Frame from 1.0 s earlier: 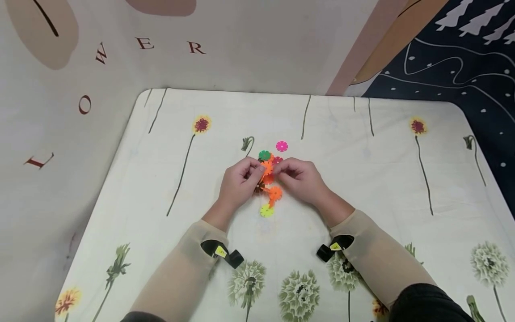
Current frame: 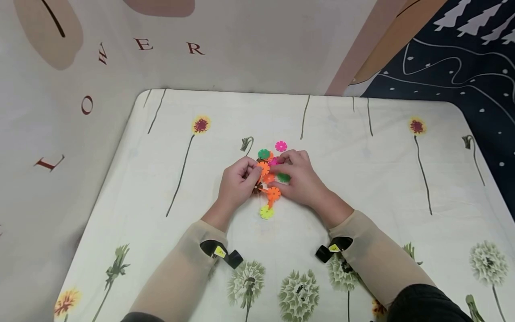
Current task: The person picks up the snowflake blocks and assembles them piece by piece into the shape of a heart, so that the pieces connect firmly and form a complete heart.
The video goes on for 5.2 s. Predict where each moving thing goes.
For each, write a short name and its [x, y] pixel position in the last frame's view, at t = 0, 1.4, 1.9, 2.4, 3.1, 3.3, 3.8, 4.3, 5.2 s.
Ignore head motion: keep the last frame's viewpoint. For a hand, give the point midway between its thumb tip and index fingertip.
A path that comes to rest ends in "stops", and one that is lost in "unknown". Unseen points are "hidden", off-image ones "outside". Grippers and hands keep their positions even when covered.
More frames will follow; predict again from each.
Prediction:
orange snowflake block: [269, 178] [273, 175] [276, 165] [274, 168] [275, 165] [275, 165] stops
pink snowflake block: [274, 162] hidden [275, 175] stops
right hand: [262, 178] [264, 177] [269, 167] stops

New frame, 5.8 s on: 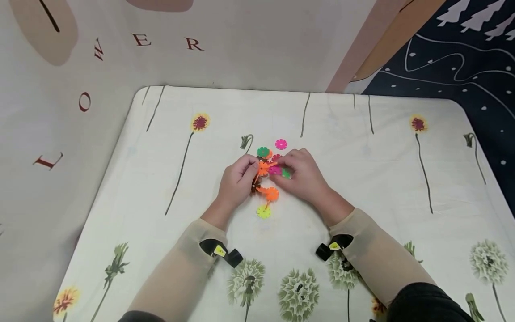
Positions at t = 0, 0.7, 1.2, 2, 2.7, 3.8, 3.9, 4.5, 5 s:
pink snowflake block: [281, 144] [281, 144] [281, 144] [281, 144] [281, 144] [280, 143] [280, 144] [291, 154] [292, 156]
right hand: [266, 172] [269, 163] [273, 158] [272, 159] [270, 165] [273, 156] [273, 157] [282, 153] [281, 155]

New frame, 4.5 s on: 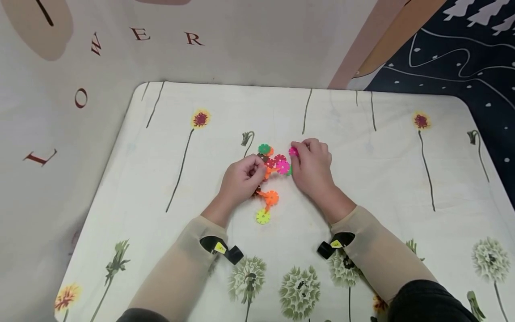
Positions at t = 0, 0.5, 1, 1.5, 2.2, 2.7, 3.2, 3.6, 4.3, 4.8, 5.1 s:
multicolored snowflake block chain: [263, 191] [263, 191] [262, 188] [259, 184] [257, 183] [254, 185] [253, 187] [252, 186] [253, 188] [252, 190] [255, 193]
orange snowflake block: [274, 170] [274, 170] [271, 167] [268, 163] [265, 163] [265, 165] [263, 168] [263, 167] [264, 166] [264, 169] hidden
pink snowflake block: [282, 166] [282, 166] [279, 162] [275, 158] [273, 159] [272, 163] [271, 165] stops
pink snowflake block: [293, 151] [294, 153] [290, 151] [286, 154] [281, 157] [279, 161] stops
left hand: [257, 171] [257, 171] [254, 167] [250, 164] [249, 162] [249, 164] [248, 165] [247, 165] [250, 167] [249, 168] [256, 172]
right hand: [284, 150] [282, 152] [281, 147] [281, 151] [274, 159] [272, 163] [271, 167] [271, 170] [271, 168] stops

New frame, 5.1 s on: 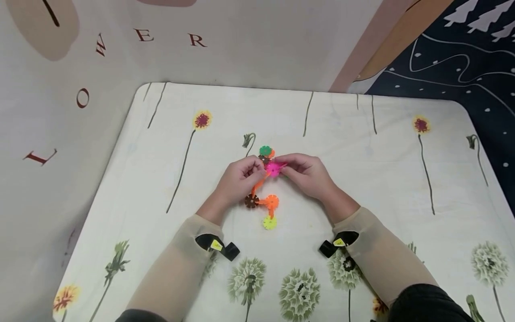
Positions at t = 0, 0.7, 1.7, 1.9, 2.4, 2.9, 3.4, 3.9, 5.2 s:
right hand: [271, 166] [275, 158] [275, 159] [278, 154] [275, 158] [274, 161] [273, 163] [281, 154] [272, 169]

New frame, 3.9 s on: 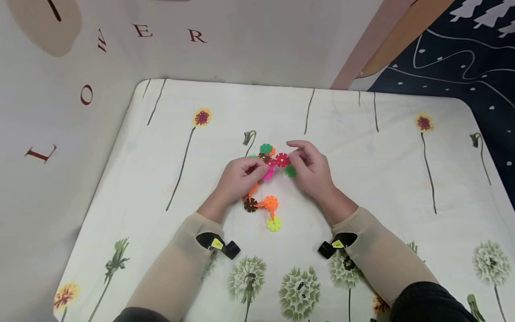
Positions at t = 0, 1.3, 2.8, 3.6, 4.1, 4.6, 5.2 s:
multicolored snowflake block chain: [254, 195] [254, 193] [251, 194] [251, 191] [258, 160] [268, 139] [264, 134]
pink snowflake block: [268, 174] [267, 171] [264, 174] [264, 171] [272, 151] [290, 132] [285, 126]
pink snowflake block: [274, 166] [272, 165] [271, 167] [272, 165] [281, 148] [300, 133] [294, 129]
red snowflake block: [282, 160] [280, 158] [278, 161] [279, 159] [291, 145] [309, 134] [304, 131]
green snowflake block: [291, 171] [281, 167] [285, 155] [286, 153] [300, 142] [318, 134] [313, 134]
left hand: [260, 171] [259, 169] [256, 171] [255, 166] [251, 155] [255, 166] [257, 160]
right hand: [281, 152] [272, 167] [279, 154] [281, 153] [293, 142] [313, 132] [303, 135]

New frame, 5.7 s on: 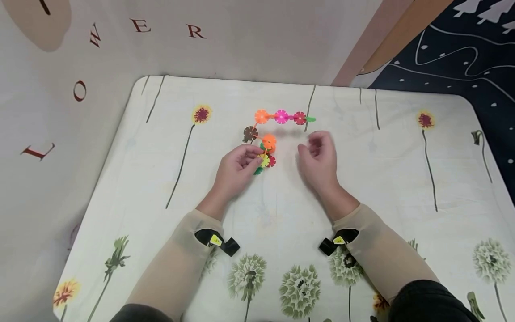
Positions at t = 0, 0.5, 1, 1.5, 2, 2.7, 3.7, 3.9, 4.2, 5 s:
emerald green snowflake block: [262, 147] [262, 147] [271, 149] [277, 149] stops
right hand: [297, 142] [265, 165] [265, 166] [265, 168] [270, 164] stops

